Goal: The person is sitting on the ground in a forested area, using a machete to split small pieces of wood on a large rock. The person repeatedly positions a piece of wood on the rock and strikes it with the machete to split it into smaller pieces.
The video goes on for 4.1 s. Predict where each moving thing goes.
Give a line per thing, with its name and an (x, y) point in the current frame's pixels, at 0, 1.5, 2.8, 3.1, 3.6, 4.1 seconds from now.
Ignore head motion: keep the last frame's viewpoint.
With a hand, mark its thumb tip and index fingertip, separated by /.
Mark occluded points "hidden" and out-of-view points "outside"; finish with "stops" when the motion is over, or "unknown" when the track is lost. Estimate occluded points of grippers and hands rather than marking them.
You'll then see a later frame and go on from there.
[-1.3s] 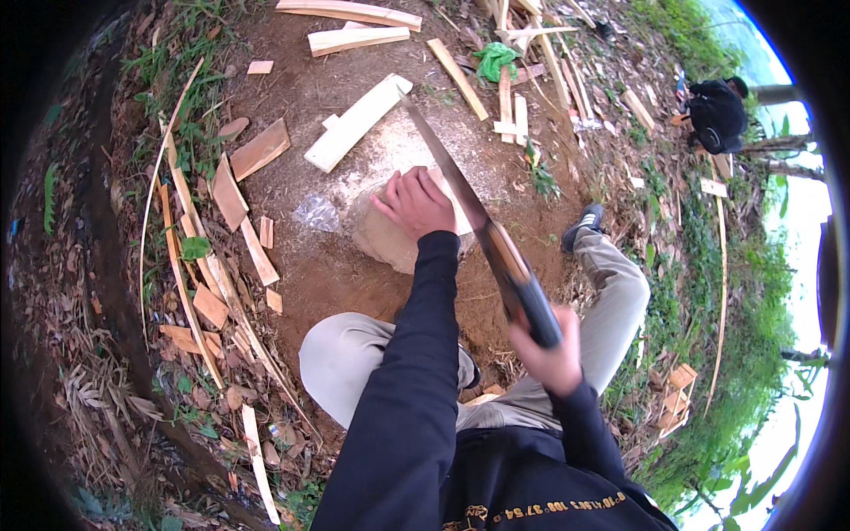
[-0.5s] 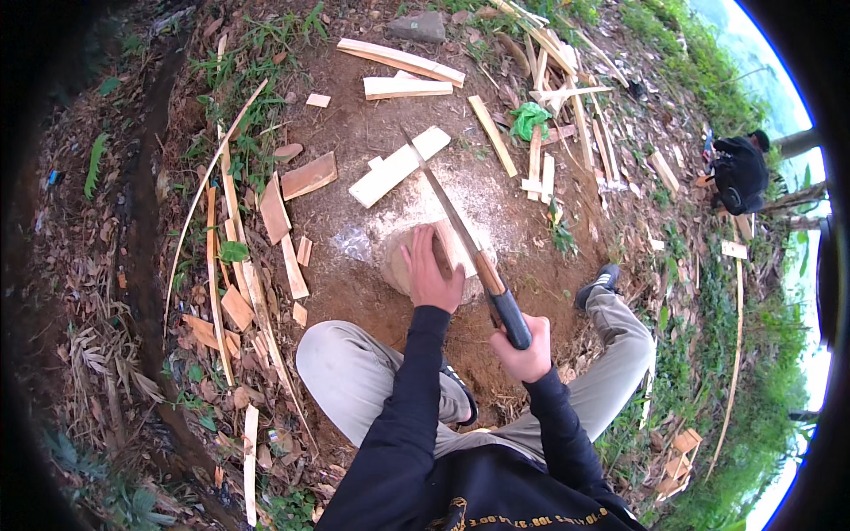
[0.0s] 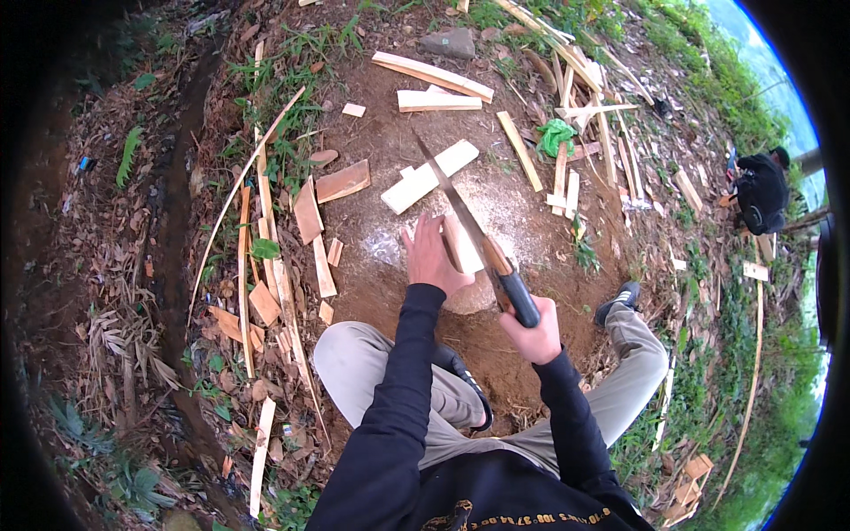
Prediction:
hand saw with black and wooden handle: (475, 234) (467, 264) (446, 246) (465, 272) (446, 231) (458, 258)
left hand: (469, 274)/(440, 218) (430, 227)/(426, 220) stops
right hand: (501, 317)/(512, 321) (492, 347)/(508, 354) (468, 327)/(485, 334) (487, 363)/(503, 372) (473, 316)/(492, 324) (489, 348)/(505, 355)

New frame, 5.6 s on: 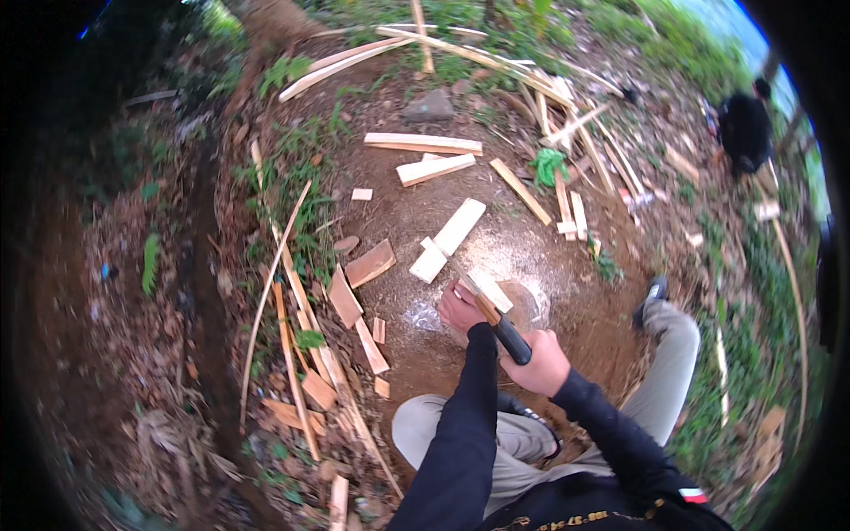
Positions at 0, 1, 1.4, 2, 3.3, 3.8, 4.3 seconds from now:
hand saw with black and wooden handle: (483, 307) (515, 325) (517, 318) (477, 293) (492, 308) (527, 324) (498, 300)
right hand: (511, 365)/(524, 359) (550, 396)/(567, 397) (551, 383)/(572, 382) (508, 349)/(524, 346) (544, 373)/(560, 372) (575, 392)/(587, 393) (535, 367)/(549, 367)

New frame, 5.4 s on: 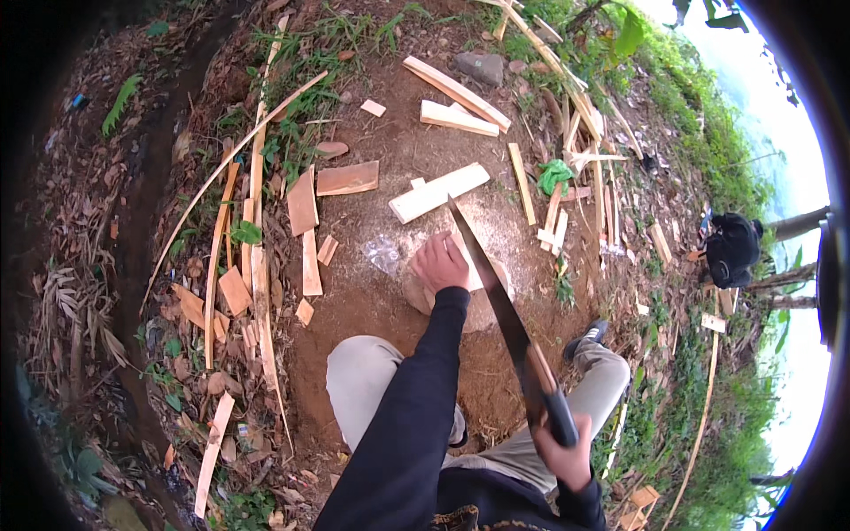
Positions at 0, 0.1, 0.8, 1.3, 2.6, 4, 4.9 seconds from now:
hand saw with black and wooden handle: (511, 328) (507, 316) (495, 307) (510, 320) (495, 289) (506, 329) (513, 338)
right hand: (521, 403)/(535, 409) (528, 407)/(538, 414) (518, 406)/(530, 411) (528, 407)/(538, 410) (501, 357)/(513, 361) (522, 424)/(528, 424) (526, 434)/(537, 434)

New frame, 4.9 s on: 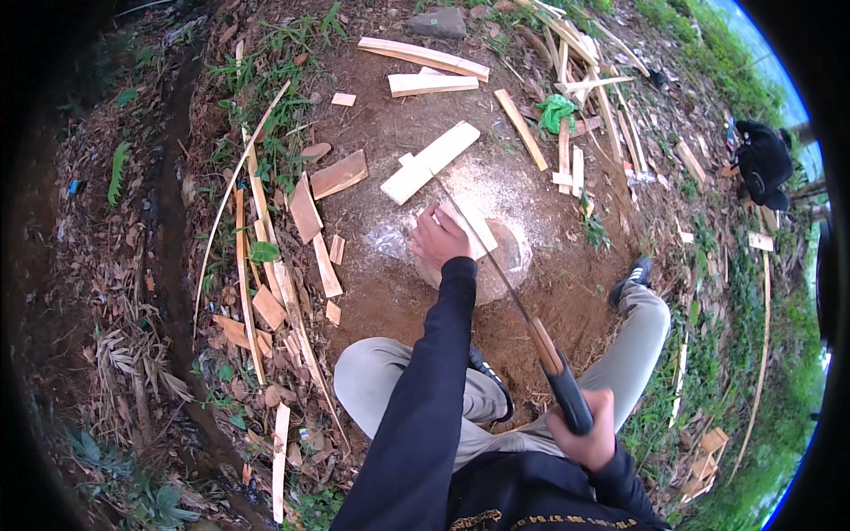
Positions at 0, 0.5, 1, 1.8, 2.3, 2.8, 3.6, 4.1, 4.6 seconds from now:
hand saw with black and wooden handle: (522, 308) (490, 253) (473, 236) (475, 238) (488, 265) (514, 294) (514, 291) (530, 307) (503, 273)
right hand: (548, 415)/(560, 414) (523, 338)/(536, 342) (495, 307)/(515, 315) (499, 320)/(514, 315) (515, 352)/(534, 352) (553, 394)/(566, 397) (550, 387)/(564, 390) (563, 404)/(577, 410) (533, 365)/(553, 371)

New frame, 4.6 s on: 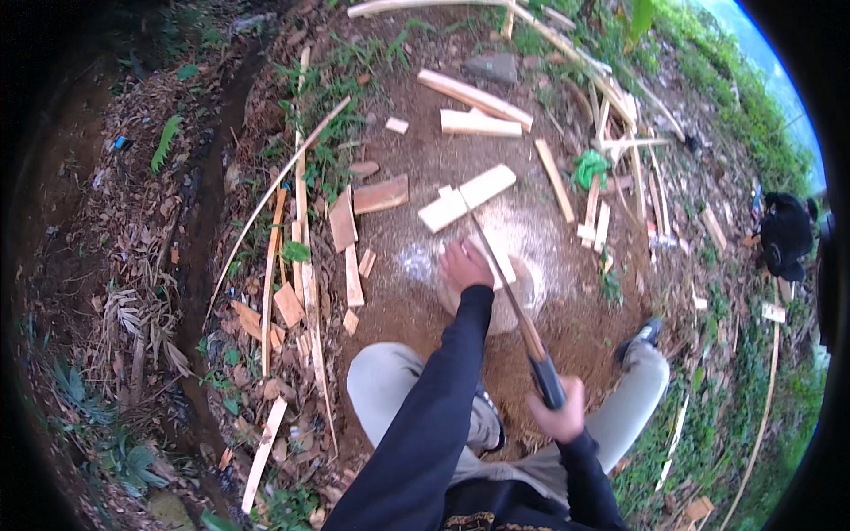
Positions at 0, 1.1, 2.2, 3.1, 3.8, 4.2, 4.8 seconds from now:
hand saw with black and wooden handle: (515, 305) (540, 304) (493, 242) (529, 266) (526, 282) (507, 292) (507, 296)
left hand: (468, 234)/(463, 234) (480, 242)/(478, 241) (479, 236)/(476, 232) (504, 246)/(498, 239) (480, 260)/(478, 240) stops
right hand: (530, 394)/(547, 403) (585, 395)/(596, 404) (520, 279)/(528, 286) (538, 373)/(547, 382) (525, 385)/(535, 396) (512, 388)/(517, 394) (510, 389)/(516, 392)

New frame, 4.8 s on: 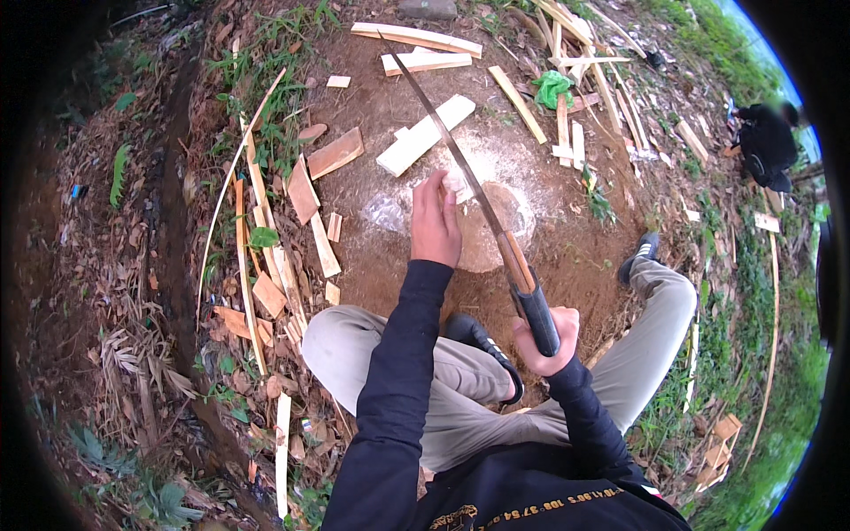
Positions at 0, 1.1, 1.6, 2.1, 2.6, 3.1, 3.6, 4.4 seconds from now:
hand saw with black and wooden handle: (490, 219) (484, 221) (487, 221) (492, 229) (493, 232) (485, 207) (491, 182) (610, 181)
short pale wooden block: (457, 185) (453, 188) (451, 188) (455, 193) (453, 187) (474, 197) (477, 201) (478, 191)
left hand: (449, 193)/(440, 172) (446, 185)/(440, 179) (448, 182)/(442, 181) (444, 180)/(438, 185) (442, 177)/(436, 178) (451, 176)/(440, 167) (466, 172)/(452, 164) (473, 226)/(454, 156)
right hand: (517, 328)/(525, 329) (512, 330)/(522, 338) (517, 330)/(529, 338) (520, 337)/(527, 342) (521, 338)/(525, 341) (512, 304)/(521, 313) (511, 275)/(520, 286) (608, 248)/(613, 260)

